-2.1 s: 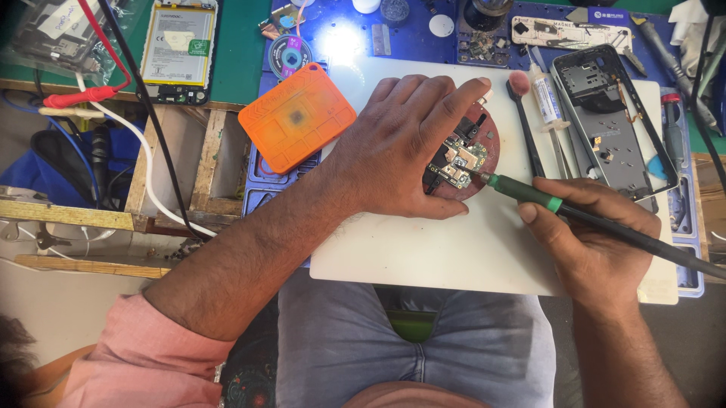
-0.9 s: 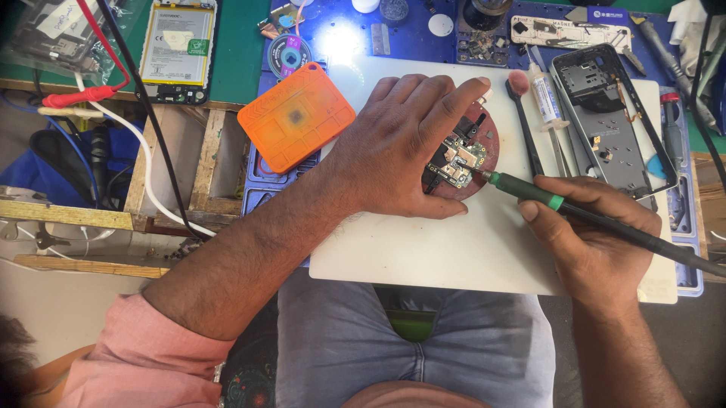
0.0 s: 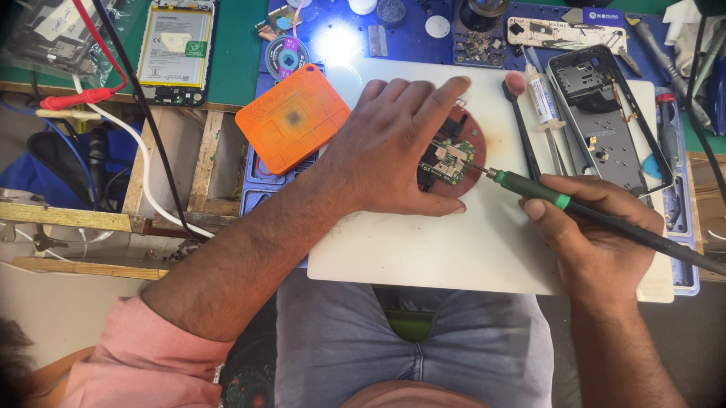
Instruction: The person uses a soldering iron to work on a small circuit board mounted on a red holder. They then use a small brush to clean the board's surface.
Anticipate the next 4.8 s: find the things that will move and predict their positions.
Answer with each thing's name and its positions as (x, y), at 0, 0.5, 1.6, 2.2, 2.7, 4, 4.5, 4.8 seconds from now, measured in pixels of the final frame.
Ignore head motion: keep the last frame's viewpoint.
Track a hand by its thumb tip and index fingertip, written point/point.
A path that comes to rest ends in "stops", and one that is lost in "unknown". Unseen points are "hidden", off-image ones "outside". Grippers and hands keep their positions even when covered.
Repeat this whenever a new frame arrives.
green and black soldering iron: (573, 206) (572, 202) (586, 202) (580, 199) (565, 227) (572, 224) (569, 211) (564, 217)
round red holder with circuit board: (446, 154) (433, 158) (443, 194) (452, 190) (452, 190) (454, 193) (455, 186) (458, 187)
left hand: (455, 207)/(464, 76) (411, 209)/(466, 98) (432, 250)/(437, 132) (459, 244)/(430, 125) (464, 252)/(434, 140) (452, 250)/(443, 118) (458, 247)/(440, 128) (459, 247)/(441, 132)
right hand: (534, 204)/(547, 188) (532, 201)/(546, 182) (542, 199)/(556, 181) (540, 197)/(550, 177) (526, 222)/(543, 210) (535, 215)/(551, 206) (530, 207)/(547, 201) (524, 213)/(540, 205)

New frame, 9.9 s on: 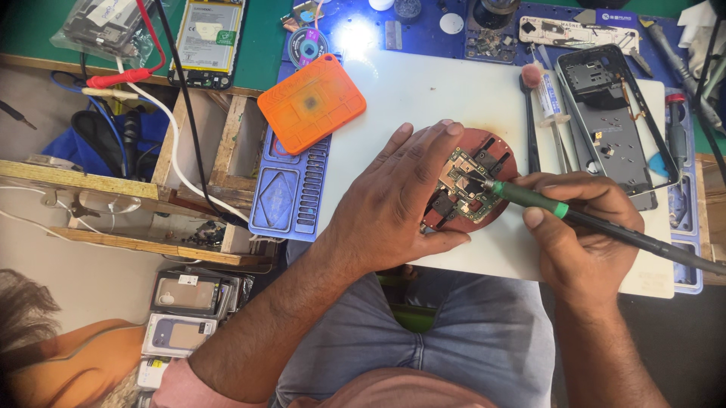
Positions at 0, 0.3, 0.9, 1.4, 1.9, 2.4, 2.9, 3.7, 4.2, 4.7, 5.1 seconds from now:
green and black soldering iron: (572, 214) (571, 214) (570, 214) (605, 201) (585, 185) (582, 185) (581, 186) (580, 184) (585, 184) (595, 188) (598, 198)
round red holder with circuit board: (466, 182) (466, 182) (466, 181) (465, 175) (468, 177) (465, 177) (463, 182) (461, 185) (449, 180) (445, 179) (450, 173)
left hand: (465, 244)/(452, 127) (465, 244)/(452, 127) (466, 243)/(453, 126) (467, 239)/(431, 117) (467, 243)/(440, 136) (463, 241)/(447, 144) (469, 249)/(427, 120) (472, 248)/(424, 112) (465, 232)/(426, 114) (416, 247)/(451, 117) (423, 225)/(465, 101)
right hand: (530, 210)/(547, 203) (531, 210)/(546, 203) (530, 209)/(545, 202) (575, 193)/(587, 180) (534, 195)/(570, 157) (530, 195)/(562, 161) (531, 200)/(562, 162) (534, 203)/(560, 161) (551, 189)/(567, 157) (596, 185)/(576, 162) (572, 193)/(572, 179)

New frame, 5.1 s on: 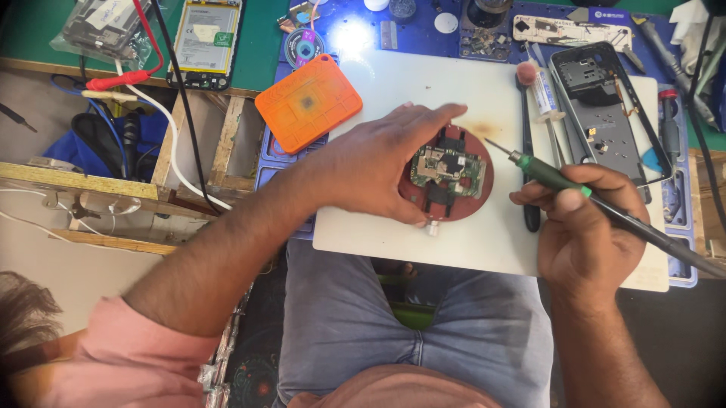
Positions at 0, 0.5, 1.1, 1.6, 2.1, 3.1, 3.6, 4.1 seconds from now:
green and black soldering iron: (592, 197) (549, 231) (522, 243) stops
round red holder with circuit board: (447, 173) (451, 161) stops
left hand: (421, 225)/(461, 103) (452, 223)/(424, 116) (454, 225)/(428, 122) stops
right hand: (567, 192)/(567, 179) (514, 219)/(534, 205) (489, 227)/(509, 211) stops

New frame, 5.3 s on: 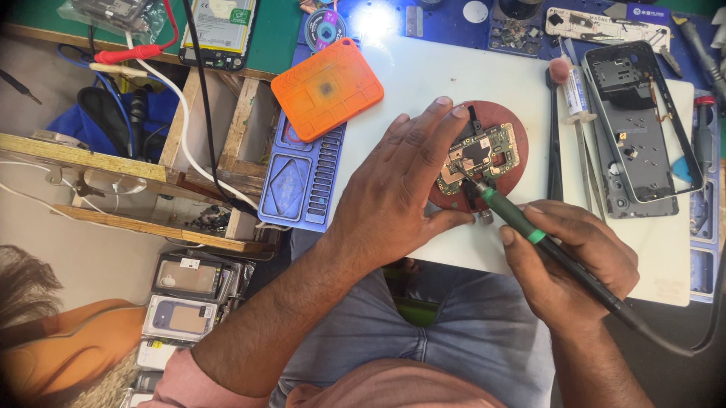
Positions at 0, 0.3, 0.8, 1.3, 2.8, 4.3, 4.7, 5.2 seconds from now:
green and black soldering iron: (546, 244) (546, 244) (546, 242) (571, 233) hidden hidden hidden hidden
round red holder with circuit board: (477, 156) (477, 157) (477, 156) (468, 154) (477, 152) (491, 137) (494, 148) (494, 158)
right hand: (509, 226)/(530, 216) (509, 227)/(530, 215) (510, 225)/(531, 214) (533, 220)/(557, 208) unknown

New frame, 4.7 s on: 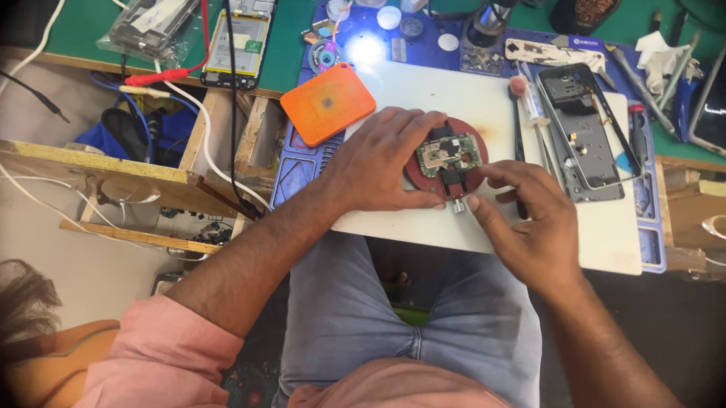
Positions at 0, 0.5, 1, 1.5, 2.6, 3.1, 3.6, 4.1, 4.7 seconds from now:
round red holder with circuit board: (446, 158) (447, 166) (437, 167) (439, 138) (435, 138) (435, 157) (431, 169) (431, 175) (433, 177)
left hand: (439, 207)/(441, 116) (433, 219)/(438, 117) (426, 219)/(441, 118) (437, 192)/(438, 88) (442, 194)/(429, 89) (435, 209)/(436, 105) (429, 229)/(433, 119) (431, 225)/(433, 126) (429, 229)/(436, 134)
right hand: (478, 198)/(488, 171) (677, 200)/outside outside (458, 174)/(481, 135) (453, 194)/(445, 178) (482, 171)/(485, 162) (481, 140)/(482, 132) (458, 90)/(459, 82) (467, 81)/(473, 70)

